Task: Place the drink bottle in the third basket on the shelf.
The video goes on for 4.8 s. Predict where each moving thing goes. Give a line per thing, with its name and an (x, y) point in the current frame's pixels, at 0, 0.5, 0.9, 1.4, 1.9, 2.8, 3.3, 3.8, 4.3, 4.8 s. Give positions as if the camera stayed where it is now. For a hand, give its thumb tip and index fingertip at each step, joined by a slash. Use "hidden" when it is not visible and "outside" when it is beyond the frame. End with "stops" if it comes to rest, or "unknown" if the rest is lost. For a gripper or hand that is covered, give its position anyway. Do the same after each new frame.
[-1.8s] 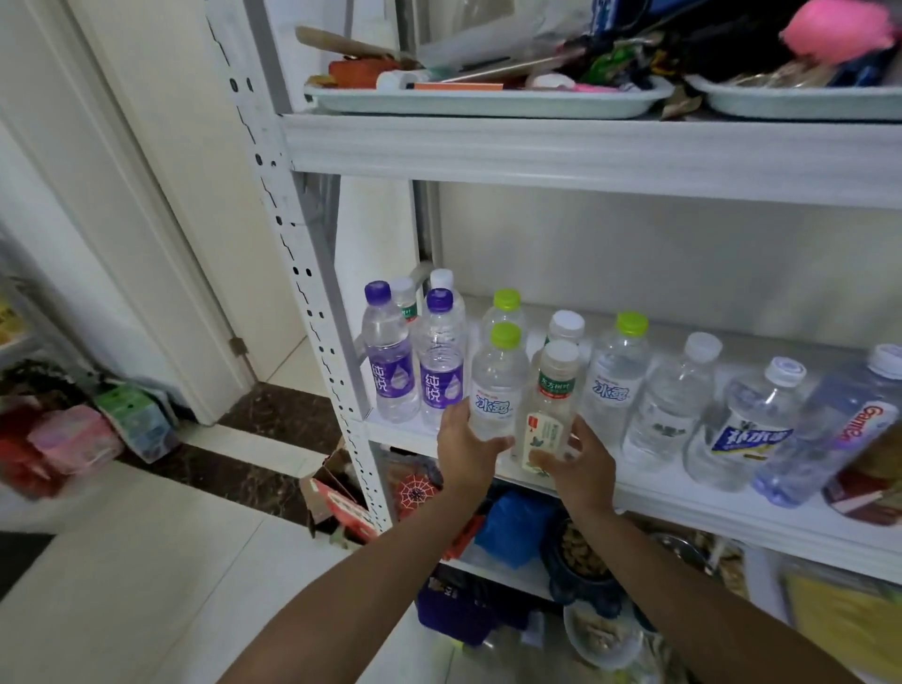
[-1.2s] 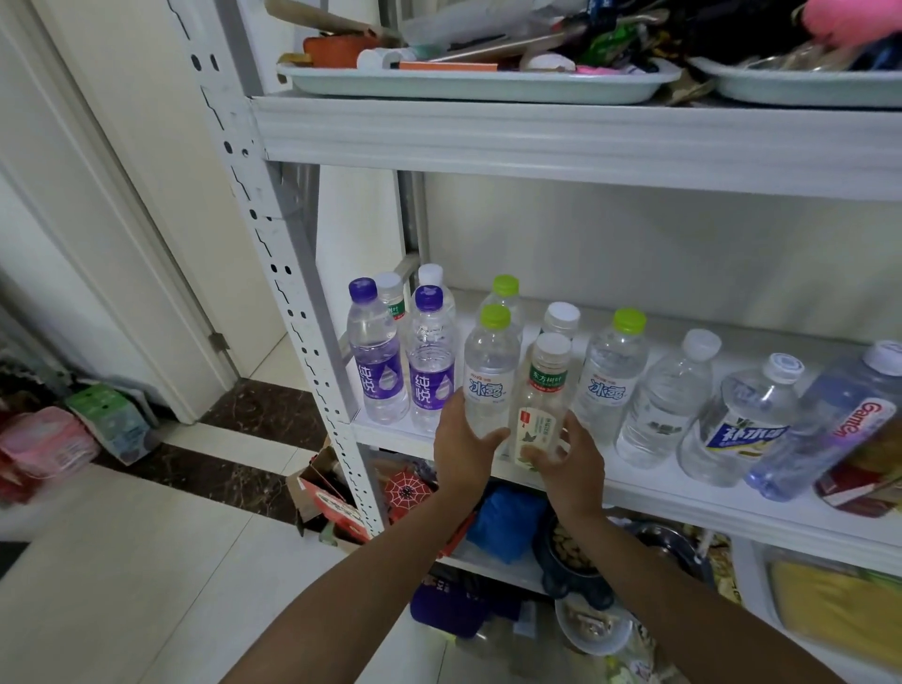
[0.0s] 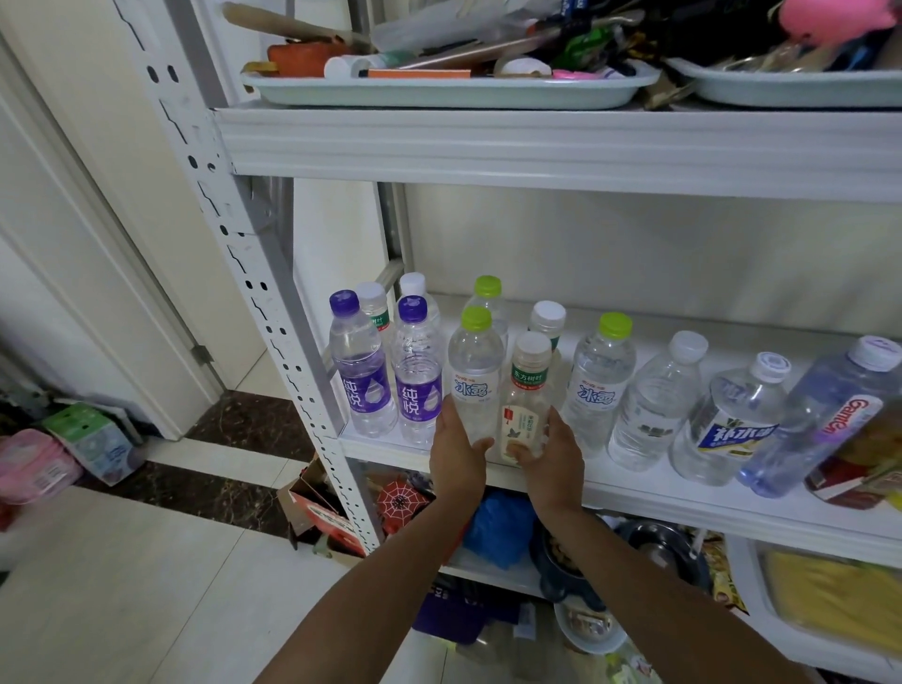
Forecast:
left hand: (493, 440)/(460, 397) (476, 443)/(432, 413) (449, 640)/(364, 642) unknown
right hand: (506, 446)/(539, 409) (523, 478)/(550, 439) (543, 618)/(523, 516) unknown

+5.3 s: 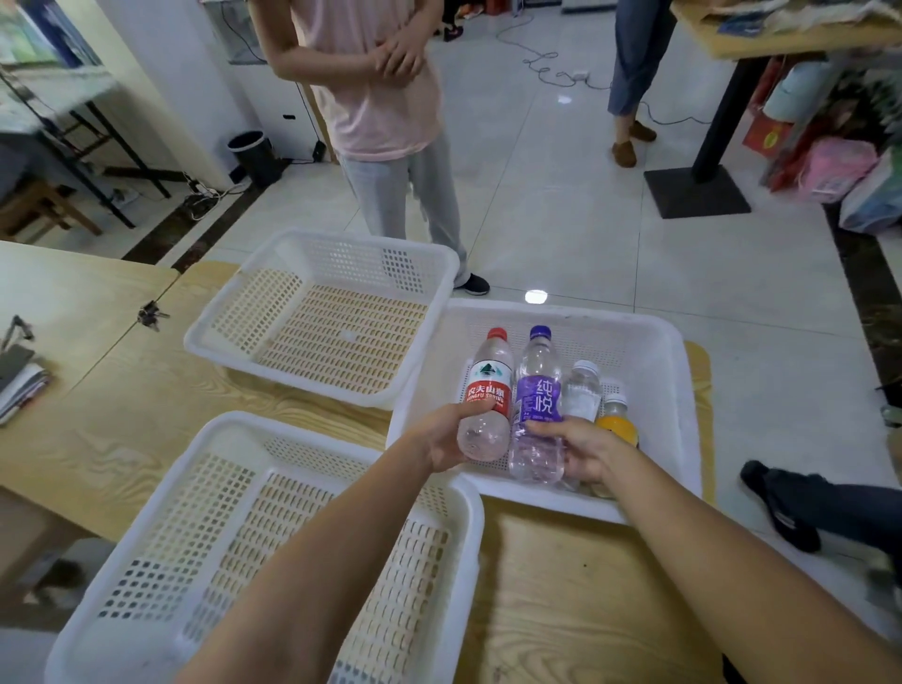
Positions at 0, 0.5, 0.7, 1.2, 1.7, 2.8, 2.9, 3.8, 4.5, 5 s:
red-capped water bottle with red label: (488, 394) (498, 367) (550, 375) outside hidden outside outside outside outside outside
purple-capped water bottle with purple label: (537, 403) (559, 380) (625, 393) outside hidden hidden outside hidden hidden hidden
left hand: (497, 410)/(497, 416) (520, 430)/(507, 393) (558, 459)/(558, 405) outside unknown
right hand: (521, 434)/(519, 426) (534, 445)/(547, 397) (579, 463)/(603, 409) outside unknown

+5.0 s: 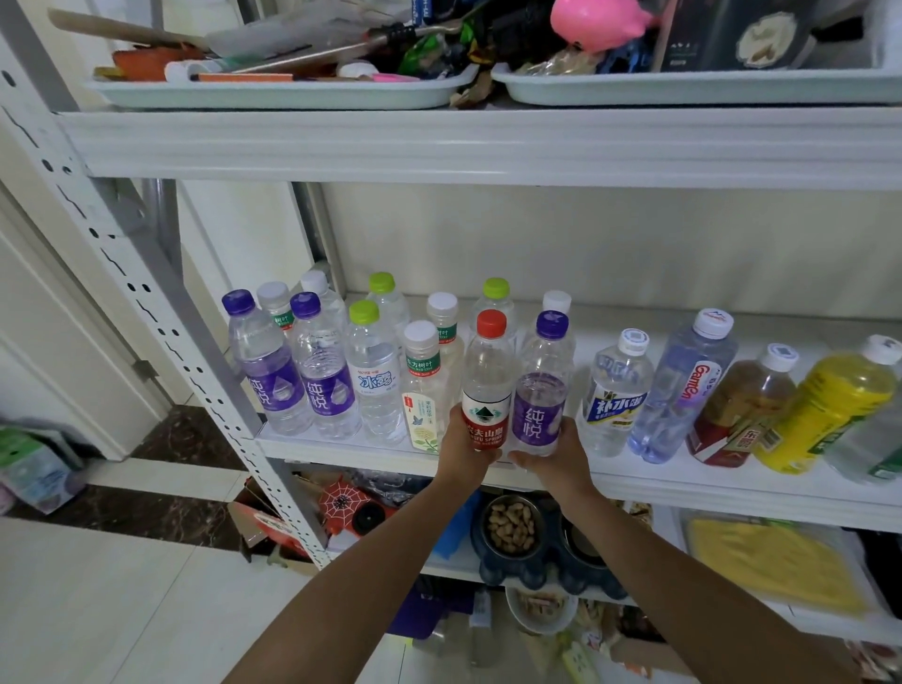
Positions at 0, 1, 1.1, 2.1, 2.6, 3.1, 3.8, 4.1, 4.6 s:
left hand: (500, 454)/(473, 408) (496, 476)/(462, 424) (486, 503)/(446, 442) unknown
right hand: (507, 457)/(538, 422) (522, 477)/(556, 444) (536, 494)/(566, 474) unknown

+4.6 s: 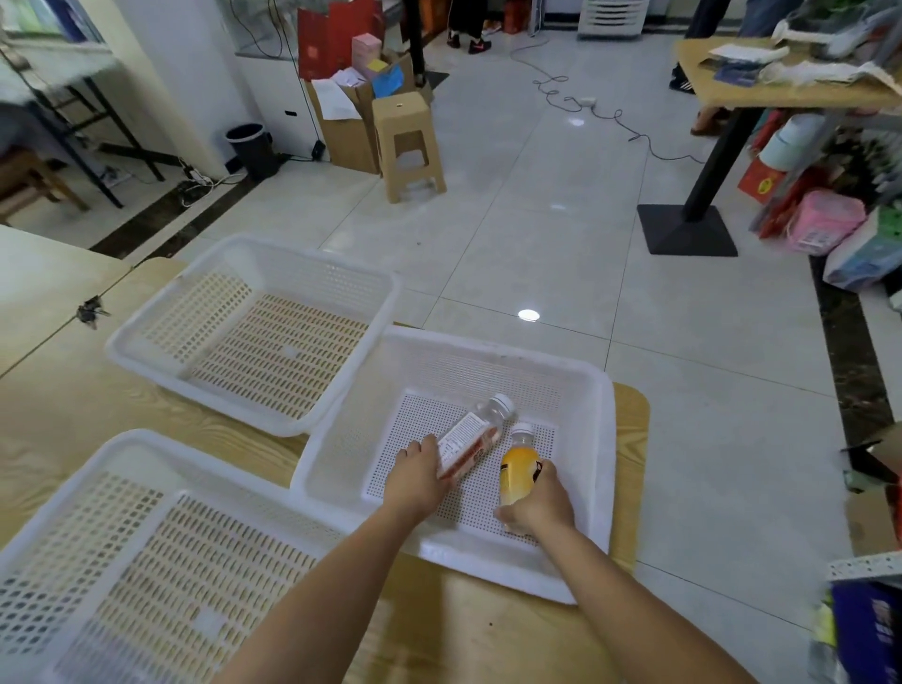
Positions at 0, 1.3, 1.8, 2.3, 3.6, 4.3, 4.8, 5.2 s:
clear bottle with white and red label: (469, 440) (525, 405) outside outside hidden hidden hidden hidden
small orange-label bottle with white cap: (519, 472) (649, 473) outside hidden hidden hidden hidden hidden
left hand: (455, 473)/(433, 442) (524, 496)/(511, 447) outside outside unknown
right hand: (488, 511)/(540, 464) (578, 525)/(639, 490) outside unknown

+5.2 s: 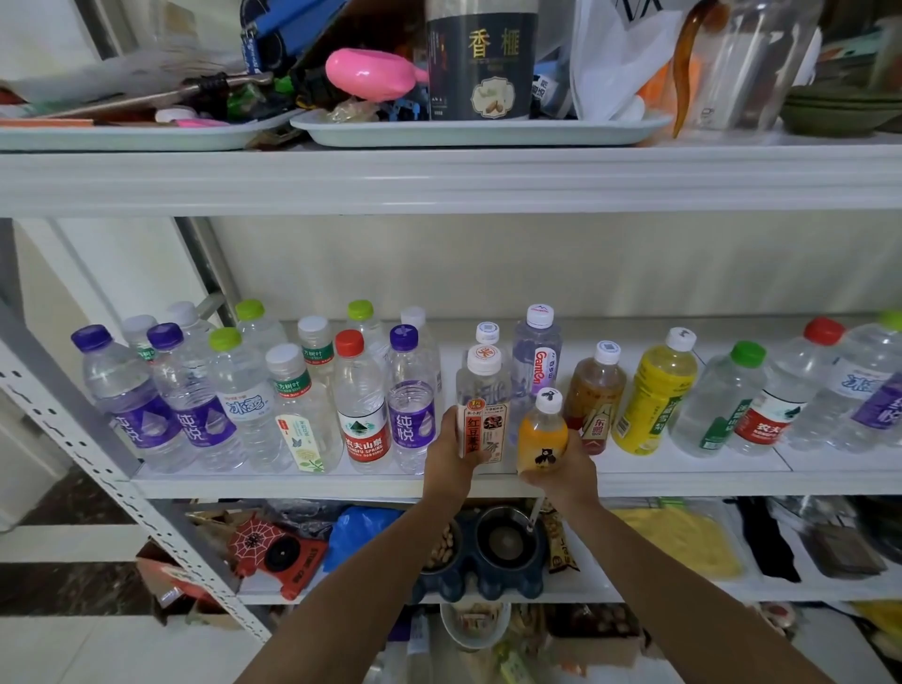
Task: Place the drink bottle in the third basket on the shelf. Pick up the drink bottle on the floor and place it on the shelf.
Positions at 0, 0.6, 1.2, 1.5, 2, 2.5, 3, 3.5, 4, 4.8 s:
left hand: (489, 453)/(468, 414) (487, 447)/(468, 411) (485, 440)/(468, 406) (484, 441)/(465, 410) (523, 468)/(463, 424) (806, 536)/(749, 444) (761, 654)/(700, 564) outside/(498, 659) outside outside/(428, 667)
right hand: (518, 474)/(549, 441) (512, 465)/(546, 434) (509, 453)/(539, 425) (509, 451)/(539, 423) (568, 500)/(594, 436) (895, 600)/(898, 496) (876, 675)/(861, 573) outside/(611, 616) outside/(537, 668) outside/(513, 669)

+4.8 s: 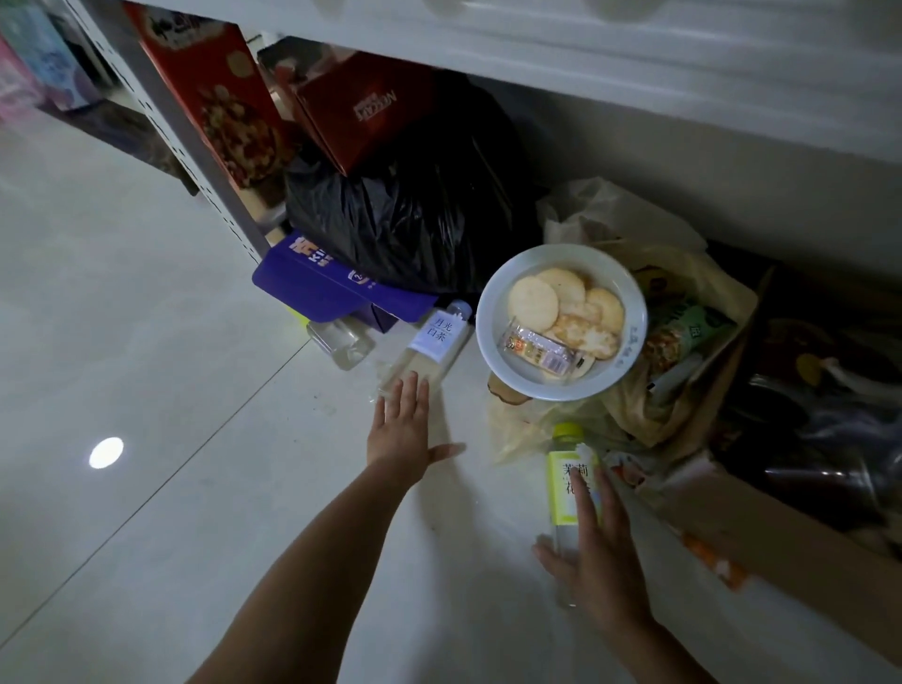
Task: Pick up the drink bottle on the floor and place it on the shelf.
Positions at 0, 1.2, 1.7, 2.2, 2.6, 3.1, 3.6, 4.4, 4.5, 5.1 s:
tea bottle with pale blue cap and label: (428, 353) (432, 447) (379, 526) hidden hidden hidden hidden hidden hidden hidden
tea bottle with yellow-green cap and label: (569, 505) (568, 531) (557, 576) hidden hidden hidden hidden hidden hidden hidden
left hand: (463, 442)/(420, 375) (454, 502)/(422, 490) (399, 630)/(387, 591) unknown
right hand: (531, 548)/(571, 472) (529, 570)/(563, 569) (505, 658)/(572, 608) unknown

